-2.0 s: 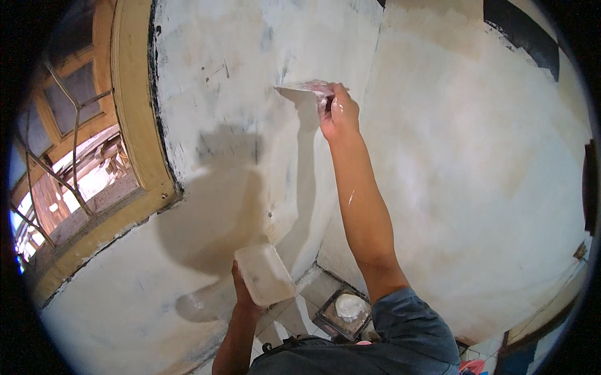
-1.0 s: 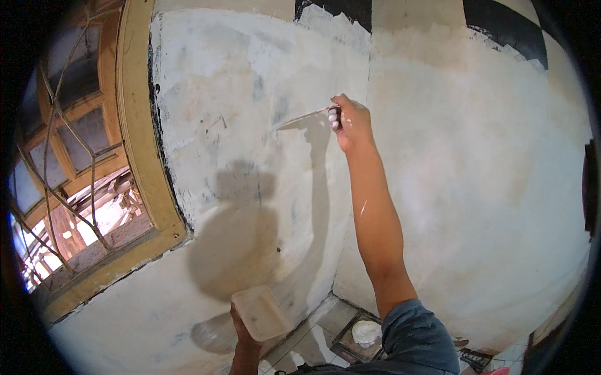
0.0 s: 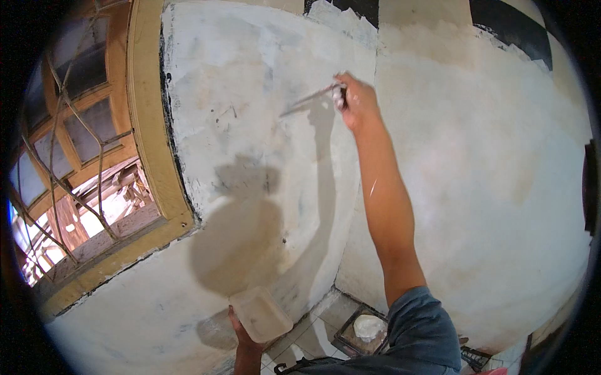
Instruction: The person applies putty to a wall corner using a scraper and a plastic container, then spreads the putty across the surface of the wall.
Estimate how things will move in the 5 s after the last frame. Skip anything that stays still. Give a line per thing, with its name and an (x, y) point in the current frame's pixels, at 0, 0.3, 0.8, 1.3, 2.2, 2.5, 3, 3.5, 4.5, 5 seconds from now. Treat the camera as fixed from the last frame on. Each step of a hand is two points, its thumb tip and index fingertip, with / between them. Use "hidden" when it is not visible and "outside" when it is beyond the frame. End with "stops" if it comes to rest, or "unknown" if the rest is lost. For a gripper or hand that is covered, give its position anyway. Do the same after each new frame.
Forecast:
red putty scraper: (312, 97) (298, 92) (317, 15) (356, 50) (325, 41) (349, 19) (356, 40) (341, 69) (297, 63) (293, 119)
translucent plastic putty container: (261, 314) (266, 314) (253, 318) (260, 313) (265, 303) (267, 302) (273, 307) (270, 313) (270, 323) (265, 325)
left hand: (229, 306)/(249, 295) (232, 306)/(254, 296) (222, 315)/(243, 301) (227, 308)/(248, 296) (234, 300)/(252, 288) (235, 302)/(252, 288) (240, 303)/(263, 290) (236, 309)/(260, 296) (240, 316)/(261, 305) (231, 318)/(253, 305)
right hand: (337, 75)/(336, 81) (314, 71)/(313, 77) outside/(341, 3) (375, 40)/(377, 44) (343, 25)/(341, 29) (370, 14)/(368, 16) (354, 50)/(356, 47) (350, 82)/(349, 80) (305, 88)/(301, 79) (302, 148)/(299, 142)

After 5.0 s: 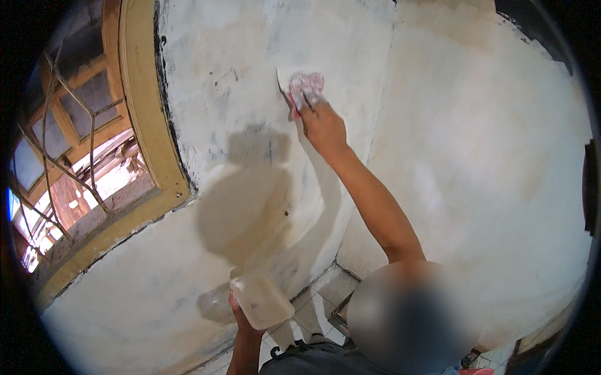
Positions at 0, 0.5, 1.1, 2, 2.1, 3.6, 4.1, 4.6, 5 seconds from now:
red putty scraper: (302, 86) (304, 120) (306, 128) (308, 142) (313, 149) (327, 110) (332, 154) (280, 114) (352, 139)
right hand: (310, 116)/(307, 110) (307, 153)/(305, 146) (332, 16)/(332, 15) (315, 169)/(310, 161) (319, 176)/(315, 168) (326, 136)/(325, 130) (330, 166)/(331, 165) (285, 139)/(282, 132) (350, 152)/(350, 143)

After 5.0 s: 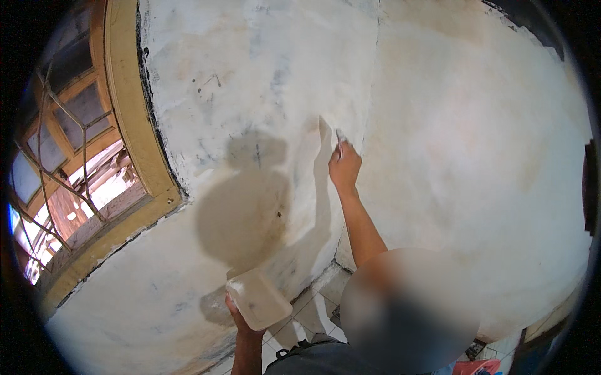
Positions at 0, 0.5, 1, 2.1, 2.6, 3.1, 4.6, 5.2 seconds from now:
red putty scraper: (339, 137) (338, 214) (330, 238) (299, 267) (297, 264) (311, 249) (320, 94) (327, 141)
translucent plastic putty container: (259, 300) (271, 293) (282, 278) (289, 275) (293, 271) (290, 264) (256, 294) (254, 301)
left hand: (225, 295)/(247, 281) (239, 282)/(261, 271) (251, 268)/(275, 258) (261, 257)/(290, 247) (268, 252)/(292, 246) (264, 249)/(295, 240) (222, 288)/(243, 275) (221, 295)/(243, 283)
right hand: (338, 150)/(337, 141) (337, 224)/(338, 217) (345, 234)/(344, 229) (311, 256)/(310, 249) (305, 258)/(304, 250) (321, 242)/(321, 235) (333, 82)/(332, 84) (339, 127)/(338, 130)

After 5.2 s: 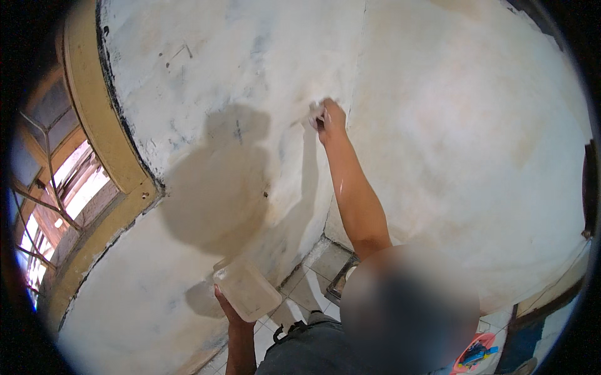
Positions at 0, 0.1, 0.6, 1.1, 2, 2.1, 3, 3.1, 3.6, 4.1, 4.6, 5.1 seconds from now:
red putty scraper: (313, 113) (304, 85) (332, 108) (333, 50) (323, 118) (336, 123) (351, 87) (343, 87) (309, 103) (265, 101) (287, 96) (252, 97)
translucent plastic putty container: (248, 290) (246, 291) (260, 283) (268, 260) (277, 260) (277, 259) (265, 272) (263, 272) (264, 275) (244, 298) (243, 305) (240, 307)
left hand: (214, 287)/(234, 271) (211, 289)/(231, 272) (229, 276)/(247, 264) (235, 255)/(254, 242) (245, 251)/(267, 239) (245, 252)/(267, 240) (233, 272)/(253, 255) (231, 273)/(251, 256) (233, 270)/(254, 256) (212, 293)/(234, 279) (208, 300)/(229, 286) (206, 300)/(227, 287)
right hand: (325, 98)/(323, 101) (318, 68)/(318, 73) (352, 103)/(348, 101) (348, 43)/(346, 47) (331, 126)/(336, 118) (344, 128)/(349, 122) (360, 88)/(366, 83) (350, 88)/(357, 82) (322, 105)/(325, 101) (260, 136)/(259, 126) (283, 105)/(287, 105) (258, 123)/(262, 120)

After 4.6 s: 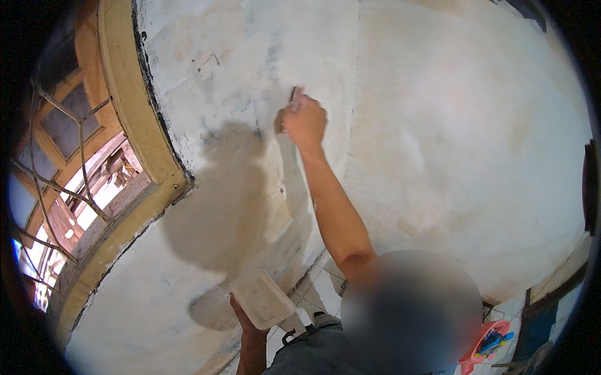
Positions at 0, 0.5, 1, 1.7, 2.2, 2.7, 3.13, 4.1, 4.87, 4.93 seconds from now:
red putty scraper: (296, 98) (265, 101) (299, 218) (292, 251) (294, 252) (291, 254) (291, 258) (295, 250) (285, 146) (285, 146)
translucent plastic putty container: (263, 299) (260, 300) (268, 280) (274, 263) (279, 263) (288, 261) (283, 262) (285, 264) (269, 265) (267, 267)
left hand: (229, 296)/(249, 281) (227, 296)/(247, 282) (234, 271)/(257, 257) (242, 252)/(272, 238) (249, 250)/(281, 237) (260, 247)/(287, 236) (254, 249)/(284, 238) (255, 250)/(282, 239) (235, 255)/(257, 241) (231, 258)/(255, 243)
right hand: (293, 107)/(296, 107) (272, 124)/(275, 121) (320, 213)/(314, 210) (305, 241)/(310, 241) (304, 243)/(308, 241) (302, 243)/(306, 244) (305, 248)/(307, 247) (306, 241)/(300, 237) (303, 148)/(299, 142) (302, 145)/(299, 140)

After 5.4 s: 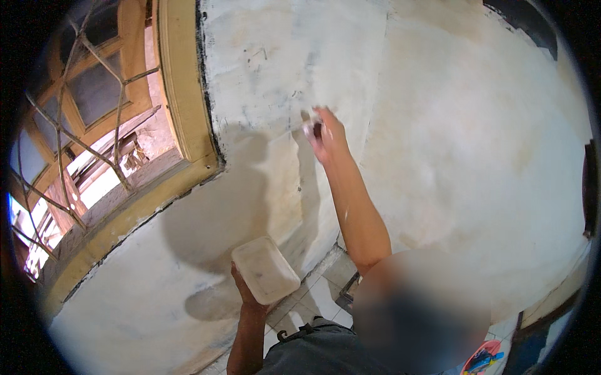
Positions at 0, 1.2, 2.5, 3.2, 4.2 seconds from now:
red putty scraper: (311, 124) (336, 45) (325, 79) hidden outside
translucent plastic putty container: (266, 269) (266, 275) (258, 289) (257, 292) (250, 300)
left hand: (234, 261)/(256, 247) (231, 268)/(251, 253) (226, 282)/(246, 269) (229, 285)/(247, 269) (218, 299)/(236, 281)
right hand: (320, 107)/(315, 107) (337, 45)/(339, 46) (347, 74)/(346, 76) outside (287, 4)/outside

